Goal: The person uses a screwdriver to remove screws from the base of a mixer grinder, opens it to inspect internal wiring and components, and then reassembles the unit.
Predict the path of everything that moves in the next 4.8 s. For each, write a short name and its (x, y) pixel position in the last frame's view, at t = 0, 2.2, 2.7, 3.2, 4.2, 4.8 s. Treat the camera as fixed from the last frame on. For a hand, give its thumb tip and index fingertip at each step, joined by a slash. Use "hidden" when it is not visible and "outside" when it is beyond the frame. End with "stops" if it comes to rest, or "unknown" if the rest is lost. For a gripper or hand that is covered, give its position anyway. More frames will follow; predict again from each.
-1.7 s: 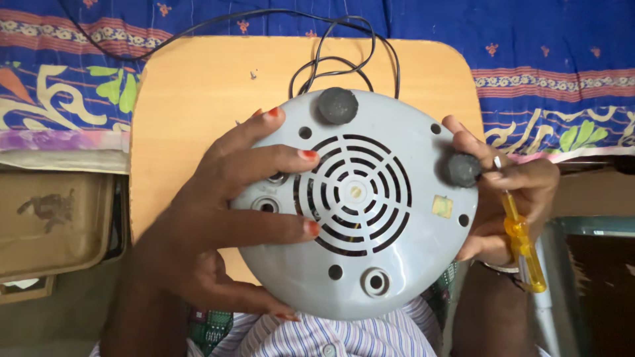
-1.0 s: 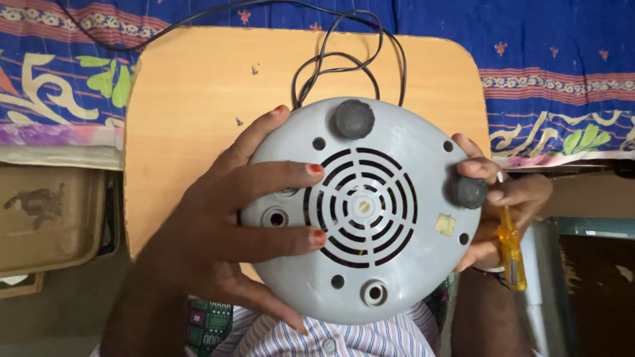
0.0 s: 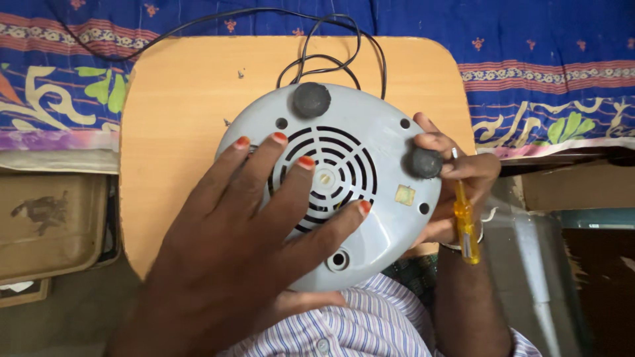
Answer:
grey vented mixer base cover: (329, 184) hidden hidden hidden (315, 188) (308, 202)
yellow-handled screwdriver: (464, 216) (251, 86) (270, 109) (374, 50) (468, 158) (547, 169)
small metal screw: hidden (262, 120) (297, 97) (339, 69) (414, 171) (411, 180)
right hand: (409, 244)/(449, 169) (251, 95)/(234, 84) (269, 120)/(256, 114) (348, 70)/(349, 73) (429, 175)/(431, 141) (560, 179)/(535, 159)

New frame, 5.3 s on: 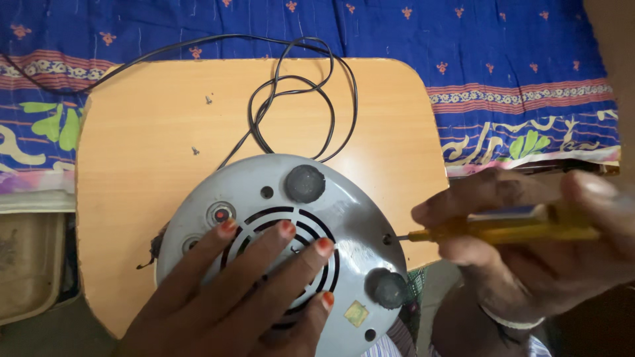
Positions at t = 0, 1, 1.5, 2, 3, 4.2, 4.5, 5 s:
grey vented mixer base cover: (283, 258) (287, 260) (291, 263) (285, 264) (291, 258) (294, 260) stops
yellow-handled screwdriver: (496, 231) (476, 222) (488, 266) (456, 308) (478, 261) (441, 289) (438, 283) (436, 276)
small metal screw: (388, 239) (387, 242) (391, 250) (385, 257) (390, 249) hidden hidden hidden
left hand: (316, 316)/(309, 303) (314, 331)/(348, 290) (327, 326)/(349, 291) (325, 327)/(338, 297) (313, 317)/(324, 284) (251, 284)/(247, 269) (249, 279)/(244, 266) (251, 275)/(248, 256)
right hand: (466, 221)/(483, 196) (473, 240)/(507, 164) (544, 259)/(463, 250) (434, 282)/(437, 274) (441, 319)/(433, 247) (399, 285)/(399, 231) (407, 292)/(398, 232) (404, 251)/(403, 239)

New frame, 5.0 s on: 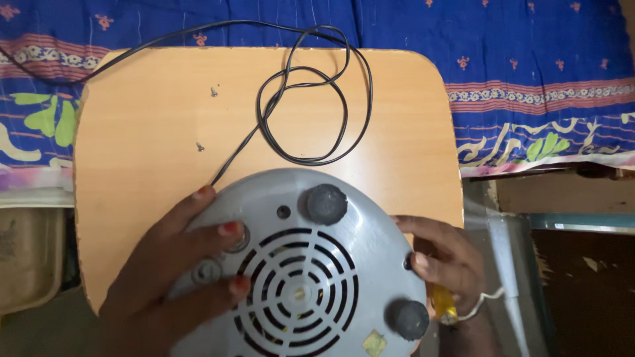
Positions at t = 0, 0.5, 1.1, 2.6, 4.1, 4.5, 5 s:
grey vented mixer base cover: (298, 280) (272, 211) (246, 251) (262, 238) (256, 255) (261, 259) (260, 259)
yellow-handled screwdriver: (443, 302) (418, 275) outside (517, 303) (435, 348) outside outside
small metal screw: hidden hidden (314, 323) (327, 336) (321, 341) (325, 338) (325, 346)
left hand: (247, 293)/(244, 274) (195, 193)/(206, 152) (187, 168)/(236, 137) outside/(278, 318) outside/(276, 330) outside/(271, 336) outside/(276, 338)
right hand: (411, 272)/(411, 261) (343, 297)/(388, 204) (301, 354)/(319, 329) (555, 347)/(494, 265) outside/(400, 332) outside outside/(412, 301)

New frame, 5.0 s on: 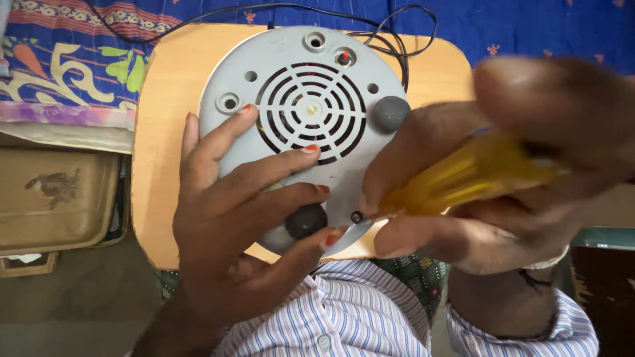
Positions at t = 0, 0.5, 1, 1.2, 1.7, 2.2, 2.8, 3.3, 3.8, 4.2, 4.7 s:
grey vented mixer base cover: (309, 134) (306, 137) (308, 138) (306, 137) (332, 39) (335, 45) (313, 139) stops
yellow-handled screwdriver: (456, 177) (430, 157) (439, 187) (408, 191) (328, 177) (315, 195) (517, 128) (470, 188) (461, 243) (476, 245) (456, 227)
small metal screw: (357, 216) (357, 221) (358, 224) (358, 226) hidden hidden (361, 223) (360, 226) (359, 226) (361, 233) (358, 226)
left hand: (330, 233)/(318, 198) (334, 239)/(318, 205) (336, 246)/(321, 205) (336, 249)/(318, 207) (319, 238)/(303, 197) (329, 230)/(302, 184) (345, 258)/(321, 213) (347, 265)/(320, 217) (348, 270)/(320, 219) stops
right hand: (381, 228)/(434, 92) (387, 223)/(425, 49) (409, 256)/(404, 124) (381, 264)/(363, 126) (311, 248)/(288, 126) (318, 231)/(308, 120) (518, 128)/(504, 98) (447, 219)/(423, 187) (413, 248)/(404, 218) (428, 253)/(417, 229) (426, 248)/(413, 220)

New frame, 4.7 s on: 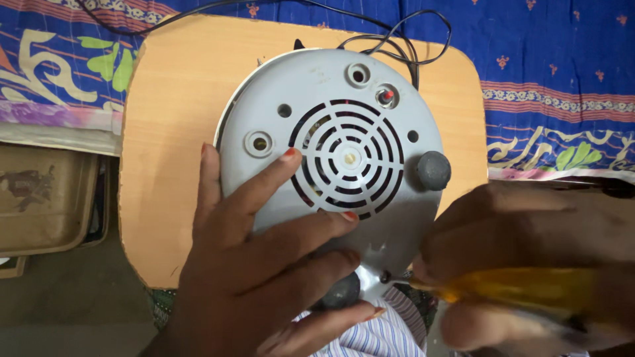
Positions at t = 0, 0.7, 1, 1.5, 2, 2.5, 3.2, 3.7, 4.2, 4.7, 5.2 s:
grey vented mixer base cover: (336, 174) (338, 177) (333, 175) (332, 183) (341, 172) (348, 170) (339, 166) (347, 169) (359, 168) (369, 173) (394, 181)
yellow-handled screwdriver: (501, 292) (529, 228) (477, 165) (508, 224) (536, 336) (449, 273) (438, 296) (487, 254) (417, 248) (400, 262) (426, 247)
left hand: (366, 323)/(342, 268) (372, 330)/(342, 265) (371, 323)/(345, 266) (364, 317)/(331, 281) (374, 328)/(334, 292) (359, 336)/(317, 265) (363, 298)/(323, 266) (367, 315)/(325, 266) (365, 310)/(314, 250) (365, 301)/(314, 249) (357, 291)/(300, 226)
right hand: (467, 314)/(448, 274) (472, 240)/(481, 207) (442, 184)/(452, 130) (430, 213)/(455, 187) (461, 301)/(480, 265) (452, 272)/(398, 237) (447, 312)/(377, 265) (527, 230)/(474, 233) (430, 250)/(423, 227) (414, 263)/(407, 246) (442, 259)/(442, 242)

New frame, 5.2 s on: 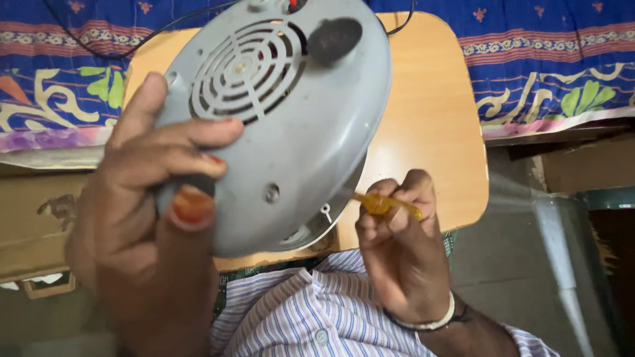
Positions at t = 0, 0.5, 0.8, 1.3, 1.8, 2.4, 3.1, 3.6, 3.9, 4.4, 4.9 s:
grey vented mixer base cover: (270, 119) (281, 112) (282, 111) (257, 118) (274, 124) (290, 63) (352, 160) (421, 280) (435, 281) (451, 215) (289, 139)
yellow-handled screwdriver: (385, 204) (349, 198) (341, 200) (414, 173) (452, 145) (422, 102) (461, 172) hidden hidden hidden (439, 61)
left hand: (207, 203)/(207, 175) (178, 191)/(193, 167) (174, 178)/(192, 159) (267, 229)/(228, 191) (293, 286)/(254, 228) (50, 231)/(38, 157) (278, 281)/(351, 265) (318, 259)/(347, 258) (304, 249)/(348, 256) (294, 263)/(302, 259) (270, 284)/(201, 184)
right hand: (399, 213)/(403, 199) (369, 210)/(388, 196) (358, 214)/(381, 199) (440, 185)/(434, 166) (487, 115)/(453, 75) (368, 100)/(393, 16) (433, 193)/(429, 138) (458, 188)/(442, 151) (463, 181)/(445, 141) (468, 145)/(448, 92) (403, 64)/(388, 23)

